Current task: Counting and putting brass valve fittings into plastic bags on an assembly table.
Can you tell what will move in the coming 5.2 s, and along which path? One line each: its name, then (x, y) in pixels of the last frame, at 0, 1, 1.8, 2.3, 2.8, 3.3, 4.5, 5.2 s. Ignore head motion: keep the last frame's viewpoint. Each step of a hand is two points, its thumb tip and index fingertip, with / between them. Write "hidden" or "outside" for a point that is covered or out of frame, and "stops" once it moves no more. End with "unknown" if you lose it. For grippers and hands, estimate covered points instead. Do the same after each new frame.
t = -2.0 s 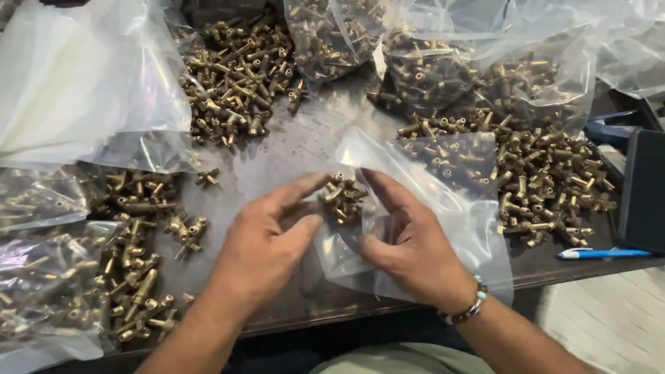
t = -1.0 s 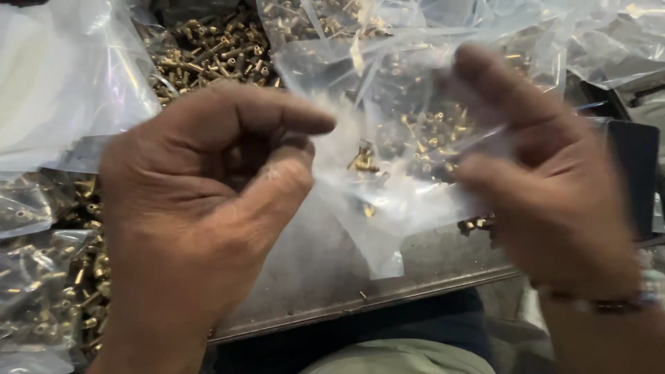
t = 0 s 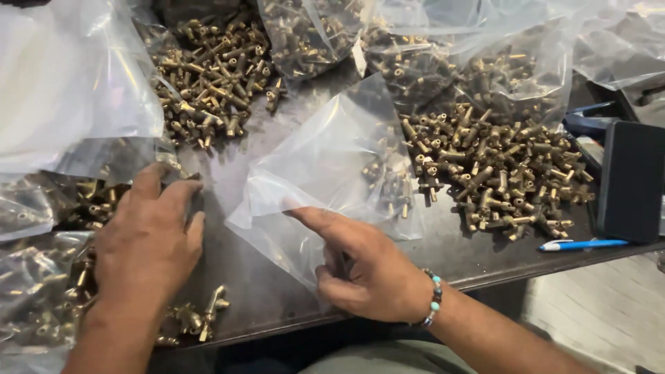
clear plastic bag: (332, 177) (358, 169) (350, 162) (334, 151) (364, 144) (364, 143) (347, 153) (343, 148)
handful of brass valve fittings: hidden (245, 260) (269, 247) (291, 246) (315, 150) (335, 156) (321, 159) (314, 164)
left hand: (205, 218)/(197, 186) (202, 282)/(187, 232) (293, 286)/(274, 214) (296, 263)/(305, 217) (339, 171)/(328, 134) (193, 268)/(175, 212) (244, 307)/(234, 275) (252, 305)/(209, 199)
right hand: (326, 272)/(291, 205) (372, 201)/(387, 137) (371, 201)/(390, 133) (371, 188)/(378, 96) (360, 196)/(372, 97) (373, 190)/(389, 110) (365, 195)/(376, 119) (363, 199)/(375, 124)

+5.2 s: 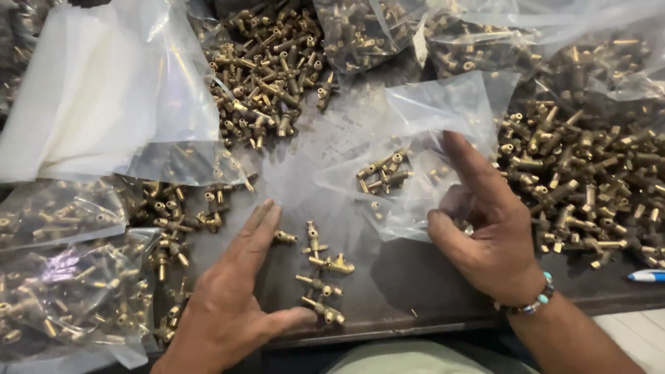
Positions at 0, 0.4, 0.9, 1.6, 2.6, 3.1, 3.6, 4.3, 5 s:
clear plastic bag: (416, 161) (422, 160) (410, 163) (417, 164) (411, 159) (427, 151) (426, 155) (397, 177) (400, 171)
handful of brass valve fittings: (382, 177) (385, 179) (378, 178) (378, 183) (381, 176) (394, 167) hidden hidden hidden
handful of brass valve fittings: (318, 270) (321, 262) (360, 273) (319, 252) (321, 224) (358, 201) (402, 161) hidden hidden
handful of brass valve fittings: hidden hidden hidden hidden hidden hidden hidden (198, 220) (294, 247)
left hand: (311, 320)/(274, 210) (330, 309)/(328, 218) (362, 302)/(366, 255) (354, 286)/(335, 201) (331, 229)/(323, 206) (375, 216)/(368, 181) (382, 212)/(373, 191) (215, 245)/(190, 207) (270, 269)/(280, 225)
right hand: (434, 219)/(457, 137) (440, 216)/(465, 140) (427, 220)/(444, 142) (433, 222)/(445, 141) (427, 215)/(432, 131) (425, 217)/(434, 127) (464, 190)/(500, 87) (424, 221)/(450, 145) (430, 213)/(463, 138)

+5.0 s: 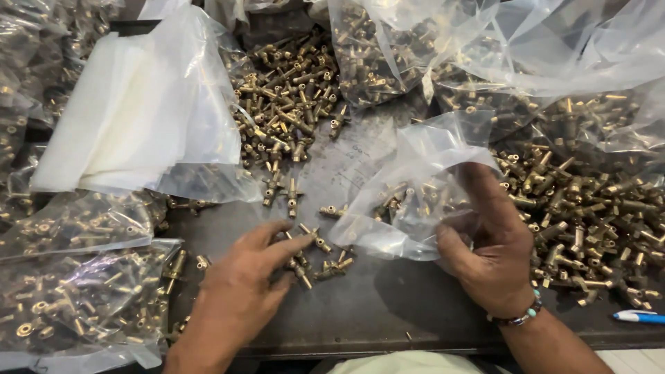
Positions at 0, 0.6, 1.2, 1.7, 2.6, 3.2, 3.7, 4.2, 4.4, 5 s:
clear plastic bag: (416, 192) (429, 191) (428, 190) (429, 190) (413, 192) (405, 190) (449, 161) (445, 152) (425, 158) (434, 184)
handful of brass valve fittings: (314, 258) (318, 263) (334, 269) (358, 283) (358, 276) (340, 282) (393, 215) (459, 166) (434, 178) hidden
left hand: (290, 277)/(302, 236) (293, 281)/(308, 227) (355, 308)/(351, 230) (372, 293)/(374, 256) (368, 286)/(369, 257) (355, 291)/(347, 255) (424, 229)/(417, 193) (387, 213)/(390, 187) (290, 164)/(274, 129) (302, 179)/(292, 140)
right hand: (443, 232)/(476, 166) (453, 222)/(495, 159) (452, 221)/(493, 159) (454, 221)/(492, 156) (446, 225)/(477, 154) (436, 227)/(460, 150) (430, 233)/(443, 149) (483, 193)/(522, 88) (479, 193)/(529, 104) (451, 202)/(496, 132)

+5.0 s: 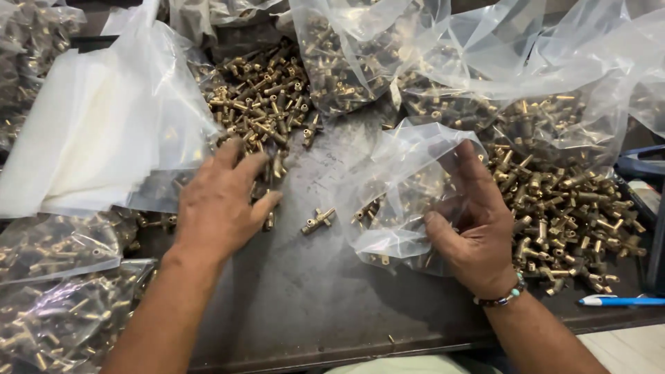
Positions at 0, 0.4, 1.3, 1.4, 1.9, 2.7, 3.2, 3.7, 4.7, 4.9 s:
clear plastic bag: (410, 197) (412, 196) (405, 196) (406, 196) (399, 194) (411, 186) (395, 196) (400, 191) (377, 205) (381, 206)
handful of brass valve fittings: (262, 187) (281, 272) (300, 283) (301, 283) (298, 280) (341, 221) (367, 207) (380, 213) hidden hidden
handful of brass valve fittings: (177, 315) (177, 315) (177, 315) (177, 315) (177, 315) (177, 315) (177, 315) (177, 315) (177, 315) (165, 342)
left hand: (279, 199)/(266, 160) (245, 252)/(238, 206) (326, 343)/(307, 249) (323, 340)/(305, 254) (319, 299)/(308, 266) (374, 232)/(354, 211) (329, 187)/(348, 175) (293, 190)/(289, 195) (142, 340)/(156, 266) (136, 355)/(160, 287)
right hand: (427, 215)/(465, 143) (426, 213)/(463, 143) (424, 213)/(460, 141) (425, 213)/(461, 141) (423, 217)/(458, 141) (406, 238)/(419, 146) (422, 223)/(436, 139) (450, 221)/(480, 125) (413, 236)/(427, 164) (413, 236)/(425, 163)

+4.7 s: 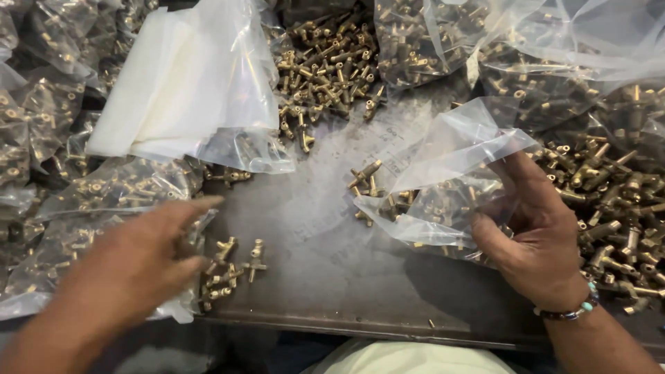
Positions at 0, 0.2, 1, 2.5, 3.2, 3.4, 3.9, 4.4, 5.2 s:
clear plastic bag: (442, 182) (447, 183) (445, 182) (468, 182) (461, 183) (448, 179) (453, 178) (455, 177) (467, 171)
handful of brass valve fittings: (226, 270) (226, 275) (316, 250) (325, 245) (357, 239) (348, 237) (346, 253) (341, 256) (456, 189)
left hand: (205, 272)/(221, 210) (199, 284)/(222, 230) (275, 283)/(278, 236) (303, 233)/(298, 217) (362, 259)/(371, 225) (358, 249)/(369, 223) (360, 271)/(363, 236) (342, 272)/(363, 248) (476, 207)/(503, 176)
right hand: (477, 220)/(509, 142) (478, 219)/(508, 141) (477, 217)/(511, 141) (496, 209)/(544, 136) (491, 219)/(542, 137) (485, 226)/(525, 131) (490, 218)/(527, 127) (488, 215)/(523, 119) (470, 226)/(496, 115)

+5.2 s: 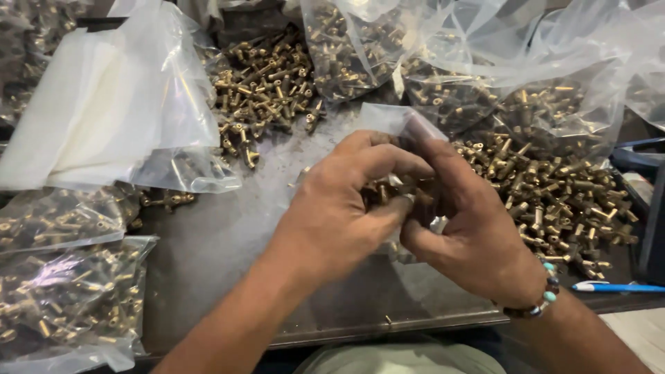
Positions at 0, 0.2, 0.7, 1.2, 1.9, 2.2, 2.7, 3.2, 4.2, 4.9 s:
clear plastic bag: (395, 177) (399, 183) (422, 181) (421, 182) (420, 184) (420, 186) (420, 181) (419, 180) (419, 179) (401, 181)
handful of brass valve fittings: (387, 193) (362, 190) hidden hidden hidden hidden hidden hidden hidden hidden
handful of brass valve fittings: hidden hidden hidden (289, 173) (243, 210) (258, 212) (303, 271) (303, 271) (337, 276) (300, 241)
left hand: (402, 208)/(421, 178) (379, 206)/(393, 167) (236, 108)/(237, 92) (281, 182)/(282, 140) (229, 249)/(229, 187) (252, 248)/(258, 180) (312, 201)/(297, 173) (284, 170)/(283, 155) (350, 284)/(335, 260) (332, 251)/(312, 246)
right hand: (403, 226)/(412, 125) (421, 218)/(428, 124) (459, 199)/(501, 121) (457, 204)/(493, 138) (454, 200)/(489, 138) (455, 199)/(487, 138) (454, 199)/(487, 138) (455, 197)/(488, 134) (453, 199)/(483, 133) (440, 204)/(460, 123)

